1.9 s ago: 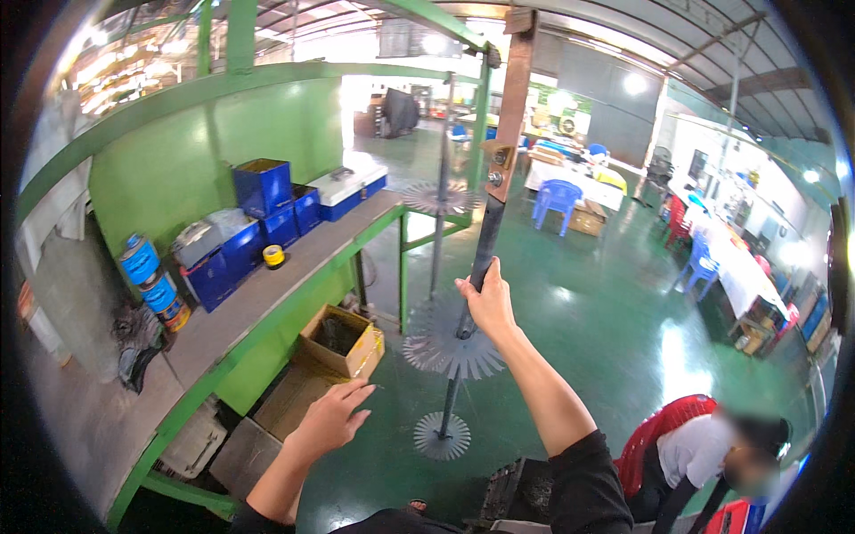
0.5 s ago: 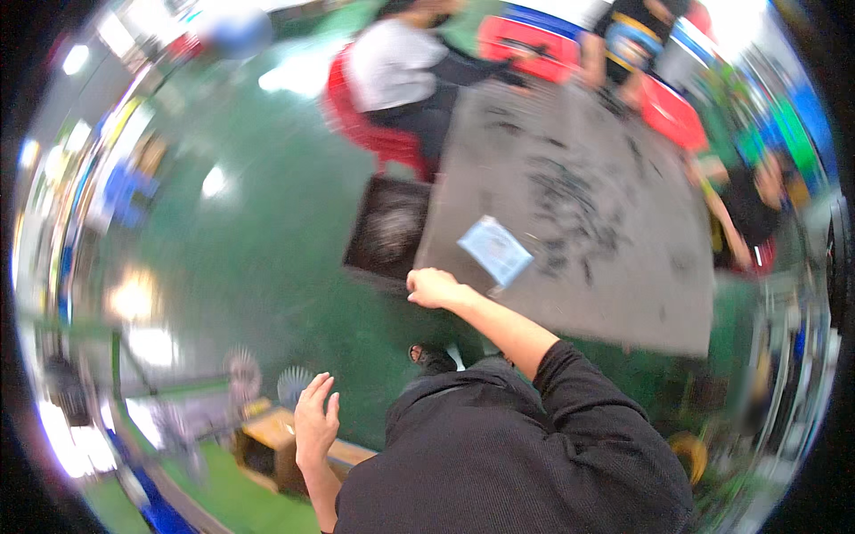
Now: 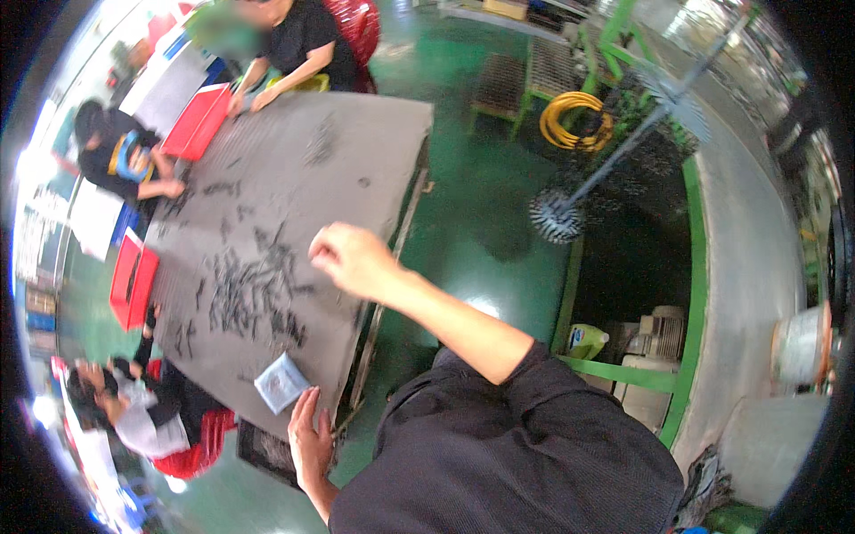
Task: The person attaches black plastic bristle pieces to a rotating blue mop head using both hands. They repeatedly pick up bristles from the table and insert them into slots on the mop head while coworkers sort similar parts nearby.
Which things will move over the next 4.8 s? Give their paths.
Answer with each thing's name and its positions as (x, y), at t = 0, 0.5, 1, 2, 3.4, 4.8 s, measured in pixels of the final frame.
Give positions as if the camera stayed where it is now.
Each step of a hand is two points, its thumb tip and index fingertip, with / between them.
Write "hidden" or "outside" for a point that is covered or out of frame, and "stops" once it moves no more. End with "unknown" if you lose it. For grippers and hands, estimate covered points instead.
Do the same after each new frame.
blue spoked rack loaded with black pieces: (621, 154) (625, 148) (645, 175) (461, 60) (144, 428) (99, 411)
left hand: (322, 413)/(315, 391) (343, 326)/(339, 304) (343, 313)/(340, 293) (336, 405)/(333, 397) (260, 491)/(239, 504) (80, 395)/(44, 359)
right hand: (320, 259)/(320, 252) (673, 68)/(704, 79) (714, 83)/(722, 96) outside unknown

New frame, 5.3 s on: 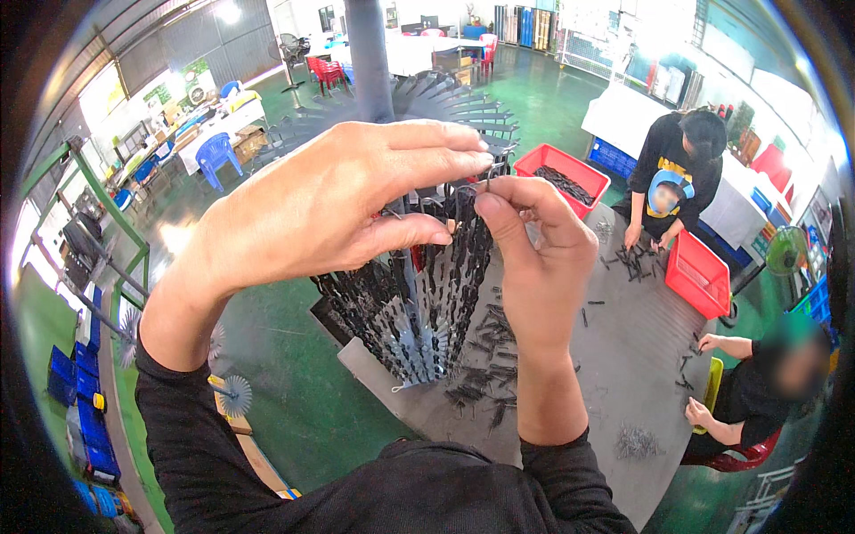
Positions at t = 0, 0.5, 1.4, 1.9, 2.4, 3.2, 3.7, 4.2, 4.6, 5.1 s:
blue spoked rack loaded with black pieces: (403, 267) (404, 257) (431, 272) (411, 258) (416, 265) (420, 262) (421, 263) (412, 257) (418, 252) (422, 254)
string of black plastic pieces: (474, 267) (551, 275) hidden hidden hidden hidden hidden hidden hidden hidden
string of black plastic pieces: hidden hidden hidden hidden (485, 228) (493, 232) (504, 246) (532, 270) hidden hidden
left hand: (426, 240)/(485, 161) (415, 217)/(469, 129) (463, 205)/(511, 144) (439, 191)/(483, 124) (447, 164)/(474, 122) (447, 165)/(483, 127) (459, 160)/(511, 131) (414, 146)/(472, 118) (435, 171)/(494, 104) (449, 147)/(477, 123)
right hand: (483, 202)/(493, 187) (587, 210)/(592, 196) (520, 169)/(512, 166) (550, 176)/(558, 161) (492, 144)/(496, 139) (502, 151)/(499, 145) (539, 163)/(526, 156) (572, 180)/(569, 170) (492, 154)/(497, 144) (499, 142)/(496, 140)

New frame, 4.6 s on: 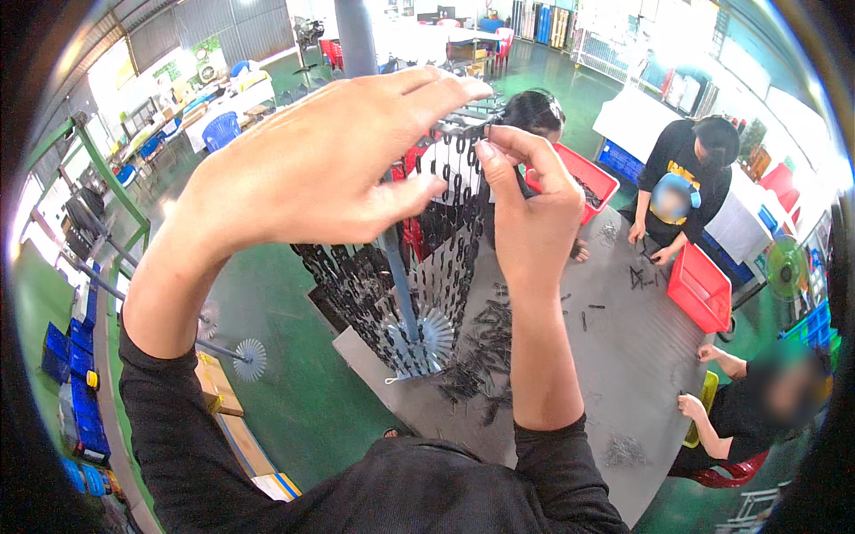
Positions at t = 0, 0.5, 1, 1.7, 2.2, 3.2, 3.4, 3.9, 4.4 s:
blue spoked rack loaded with black pieces: (394, 254) (402, 254) (420, 255) (403, 257) (420, 255) (424, 259) (412, 246) (411, 254) (427, 255)
string of black plastic pieces: (474, 220) (482, 225) (505, 236) hidden hidden hidden hidden hidden hidden
string of black plastic pieces: hidden hidden hidden (483, 230) (500, 231) (513, 244) (527, 271) hidden hidden
left hand: (419, 166)/(489, 94) (438, 139)/(471, 115) (453, 147)/(499, 122) (445, 153)/(494, 99) (456, 137)/(500, 115) (483, 170)/(533, 139) (445, 139)/(488, 115) (449, 150)/(507, 101) (457, 142)/(503, 115)
right hand: (487, 150)/(494, 139) (496, 136)/(493, 134) (530, 145)/(521, 145) (503, 150)/(512, 139) (518, 141)/(515, 139) (559, 166)/(555, 150) (601, 174)/(595, 163) (509, 152)/(522, 138) (518, 150)/(521, 143)

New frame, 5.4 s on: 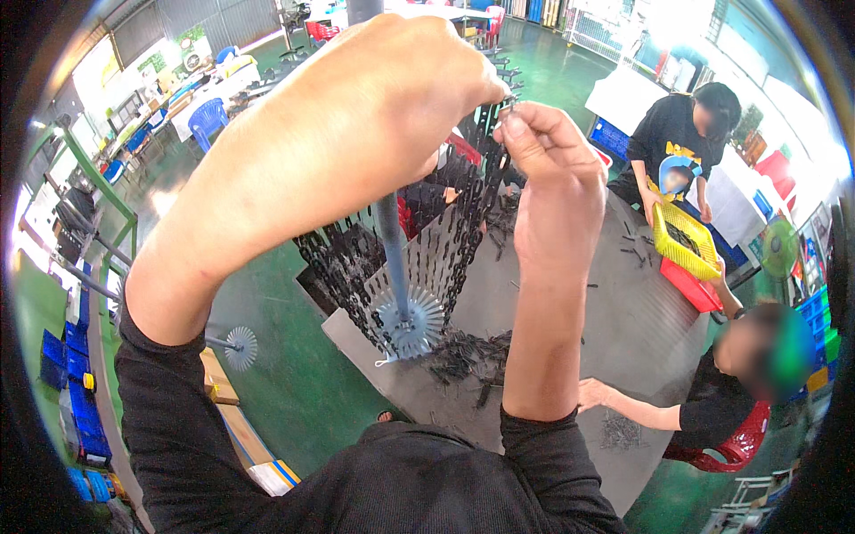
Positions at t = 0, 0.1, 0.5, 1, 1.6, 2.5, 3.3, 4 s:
blue spoked rack loaded with black pieces: (391, 234) (387, 232) (376, 241) (381, 240) (398, 233) (368, 242) (385, 224) (382, 217)
string of black plastic pieces: (486, 207) (484, 207) (503, 265) hidden hidden hidden hidden hidden
string of black plastic pieces: hidden hidden hidden (468, 221) (488, 212) (477, 292) hidden hidden
string of black plastic pieces: hidden hidden hidden hidden hidden hidden (471, 200) (494, 224)
left hand: (438, 107)/(498, 83) (435, 106)/(501, 84) (404, 110)/(469, 91) (411, 134)/(481, 72) (433, 103)/(492, 84) (379, 121)/(459, 90) (428, 120)/(457, 100) (367, 113)/(416, 80)
right hand: (508, 115)/(505, 109) (510, 118)/(507, 111) (576, 162)/(570, 152) (487, 129)/(494, 117) (509, 127)/(503, 118) (537, 176)/(542, 164) (495, 106)/(489, 103) (570, 122)/(543, 105)

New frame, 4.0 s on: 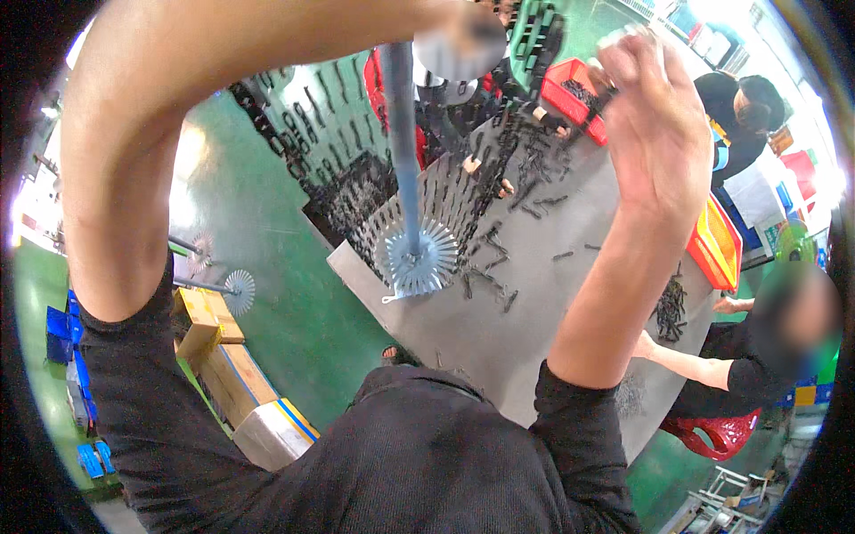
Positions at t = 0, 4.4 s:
blue spoked rack loaded with black pieces: (403, 147) (415, 160)
left hand: (387, 2)/outside outside
right hand: (658, 62)/(624, 33) (478, 381)/(478, 359)

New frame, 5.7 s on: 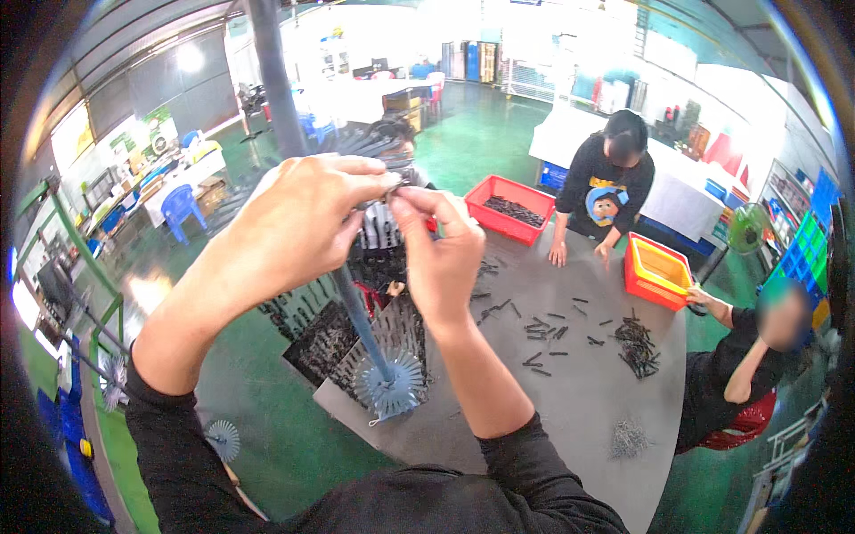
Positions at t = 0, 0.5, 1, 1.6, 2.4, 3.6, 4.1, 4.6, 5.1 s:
blue spoked rack loaded with black pieces: (347, 287) (353, 293) (347, 281) (345, 266) (348, 282) (361, 292) (347, 295) (338, 293) (349, 289)
string of black plastic pieces: (407, 274) (414, 278) (406, 282) (496, 325) hidden hidden hidden hidden hidden
string of black plastic pieces: hidden hidden hidden hidden hidden (421, 275) (444, 301) (466, 353) hidden
left hand: (353, 212)/(387, 179) (364, 207)/(399, 179) (350, 188)/(383, 158) (315, 187)/(352, 158) (350, 193)/(386, 164) (377, 196)/(406, 175) (350, 195)/(392, 171) (363, 194)/(387, 159) (351, 187)/(386, 167)
right hand: (397, 204)/(403, 198) (410, 198)/(413, 196) (398, 212)/(398, 206) (554, 205)/(555, 198) (405, 184)/(403, 180) (427, 196)/(431, 186) (492, 201)/(487, 198) (525, 176)/(526, 165) (406, 185)/(405, 182)

